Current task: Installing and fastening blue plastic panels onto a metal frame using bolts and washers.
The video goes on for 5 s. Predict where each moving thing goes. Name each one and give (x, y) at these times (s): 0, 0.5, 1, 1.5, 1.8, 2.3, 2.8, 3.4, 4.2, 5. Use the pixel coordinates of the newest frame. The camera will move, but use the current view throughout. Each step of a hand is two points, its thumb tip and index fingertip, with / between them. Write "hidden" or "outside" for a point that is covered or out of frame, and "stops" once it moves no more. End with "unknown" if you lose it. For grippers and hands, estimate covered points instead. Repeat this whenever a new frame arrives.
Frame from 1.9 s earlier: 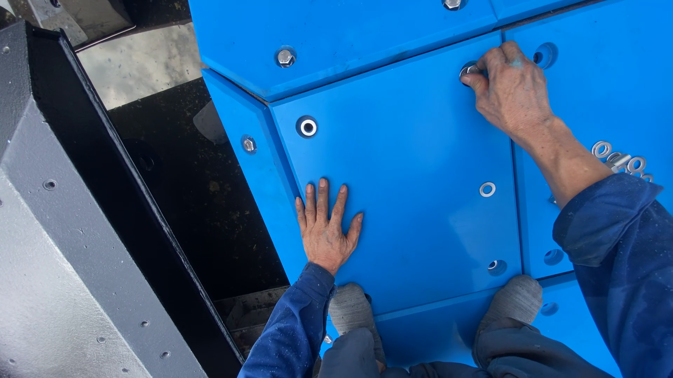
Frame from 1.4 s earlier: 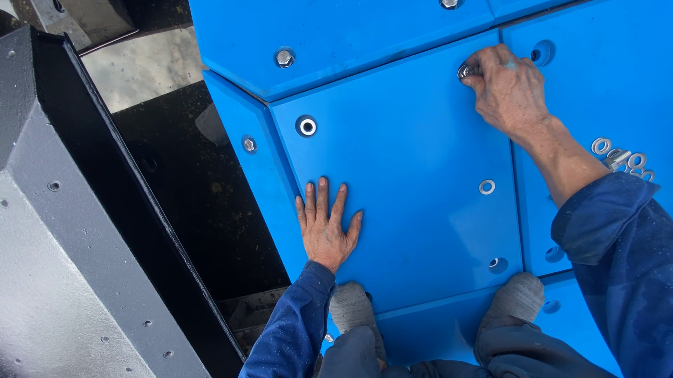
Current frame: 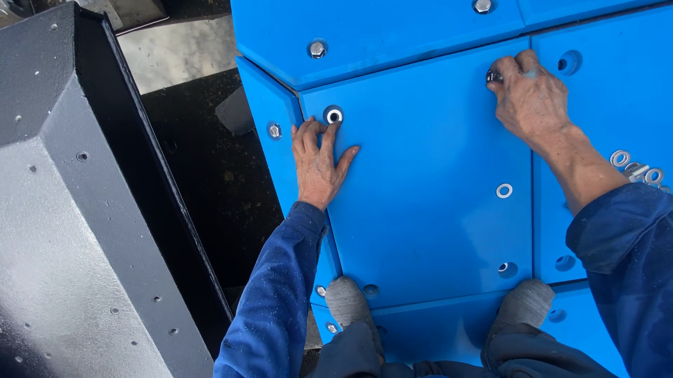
silver hex bolt: hidden hidden hidden hidden hidden hidden (585, 225) (571, 205) (468, 206) (383, 173)
flat silver washer: (504, 191) (504, 191) (504, 191) (504, 191) (504, 191) hidden hidden (499, 189) (456, 201) (410, 198)
left hand: (358, 151)/(337, 125) (356, 149)/(338, 126) (357, 147)/(339, 125) (354, 146)/(336, 124) (353, 149)/(335, 126) (355, 145)/(339, 121) (361, 137)/(344, 112) (492, 205)/(505, 182) (458, 206)/(457, 195) (373, 183)/(369, 173)
right hand: (491, 84)/(503, 72) (498, 85)/(500, 73) (492, 83)/(515, 73) (491, 82)/(501, 70) (484, 83)/(505, 74) (483, 115)/(507, 105) (473, 86)/(482, 68) (567, 219)/(572, 205) (465, 215)/(471, 207) (388, 179)/(391, 169)

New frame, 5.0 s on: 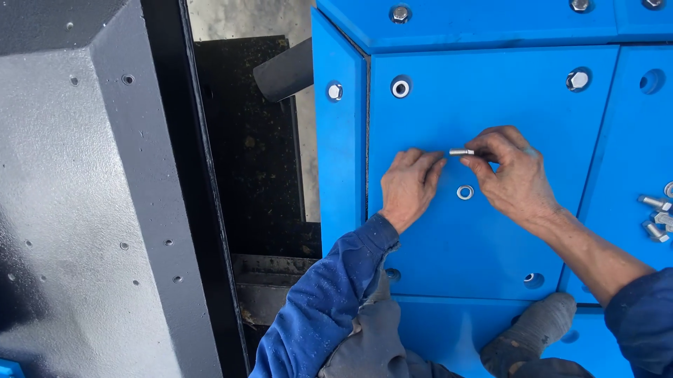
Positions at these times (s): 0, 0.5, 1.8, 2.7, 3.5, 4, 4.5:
silver hex bolt: (462, 152) (403, 83) (396, 86) (397, 79) stops
left hand: (441, 163)/(439, 152) (387, 108)/(372, 87) (382, 92)/(362, 68) (384, 58)/(387, 46) (382, 58)/(380, 46) (380, 57)/(369, 43) (381, 59)/(372, 46)
right hand: (464, 161)/(469, 150) (410, 93)/(409, 81) (406, 91)/(395, 88) (395, 89)/(403, 81) (407, 86)/(406, 79) (401, 92)/(409, 82) (397, 88)/(415, 84)

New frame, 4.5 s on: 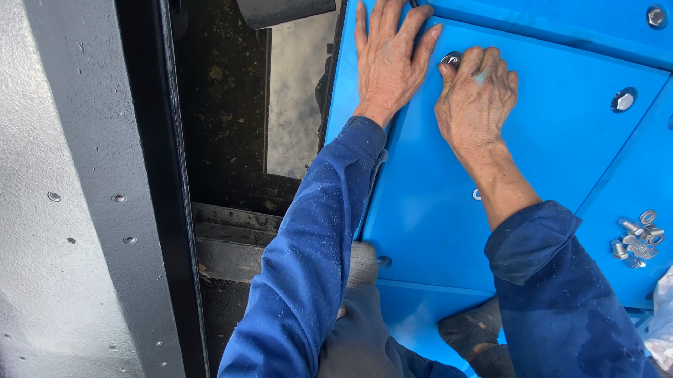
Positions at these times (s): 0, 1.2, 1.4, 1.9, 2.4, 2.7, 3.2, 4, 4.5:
left hand: (440, 33)/(432, 12) (436, 38)/(434, 11) (437, 38)/(434, 11) (435, 37)/(431, 10) (432, 38)/(427, 12) (435, 38)/(427, 10) (435, 37)/(429, 13) (454, 61)/(447, 33) (460, 68)/(453, 55)
right hand: (442, 72)/(465, 74) (443, 76)/(466, 67) (446, 81)/(456, 64) (441, 77)/(460, 68) (438, 73)/(460, 68) (444, 73)/(454, 62) (450, 77)/(463, 62) (458, 102)/(472, 86) (553, 235)/(575, 230)

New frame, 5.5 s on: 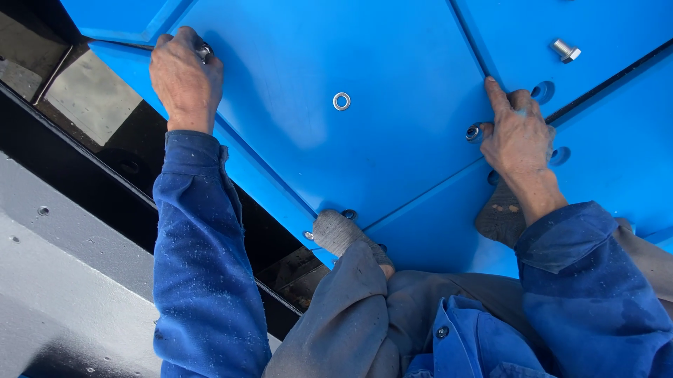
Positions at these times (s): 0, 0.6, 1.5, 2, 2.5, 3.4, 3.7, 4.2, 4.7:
silver hex bolt: (203, 50) (211, 56) (211, 58) (207, 61) (204, 63) (200, 63) stops
left hand: (210, 59)/(199, 48) (203, 63)/(201, 42) (201, 67)/(195, 50) (206, 62)/(194, 54) (223, 83)/(160, 67) (235, 92)/(165, 72) stops
right hand: (483, 134)/(487, 86) (489, 130)/(502, 109) (489, 132)/(509, 111) (490, 132)/(509, 110) (355, 90)/(353, 71) (207, 73)/(210, 58) (202, 73)/(210, 52) (206, 69)/(202, 60) (208, 74)/(199, 63)

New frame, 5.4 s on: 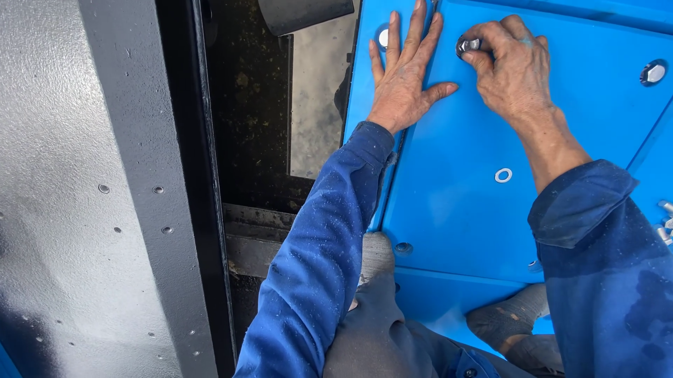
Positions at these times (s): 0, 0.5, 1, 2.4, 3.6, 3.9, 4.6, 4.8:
right hand: (466, 58)/(470, 46) (458, 51)/(473, 47) (467, 57)/(472, 54) (459, 55)/(472, 45) (460, 51)/(493, 35) (460, 59)/(468, 43) (464, 63)/(472, 50) (458, 58)/(470, 38)

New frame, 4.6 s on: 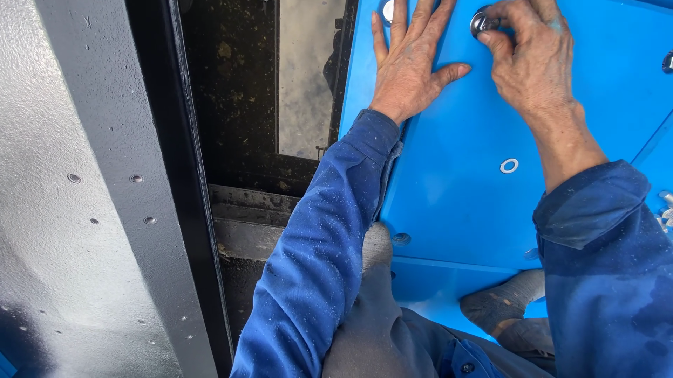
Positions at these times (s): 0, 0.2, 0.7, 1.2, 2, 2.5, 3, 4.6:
silver hex bolt: (485, 23) (484, 12) (485, 22) (485, 17) (487, 18) (488, 20) (484, 23) (500, 27)
left hand: (467, 72)/outside (467, 70)/outside (465, 71)/(452, 2) (467, 70)/outside (468, 71)/outside (472, 70)/outside (470, 71)/outside (478, 88)/(474, 26)
right hand: (483, 39)/(494, 24) (478, 33)/(493, 10) (481, 39)/(491, 16) (481, 32)/(492, 15) (486, 33)/(497, 18) (485, 28)/(503, 15) (484, 25)/(502, 7) (635, 249)/(652, 233)

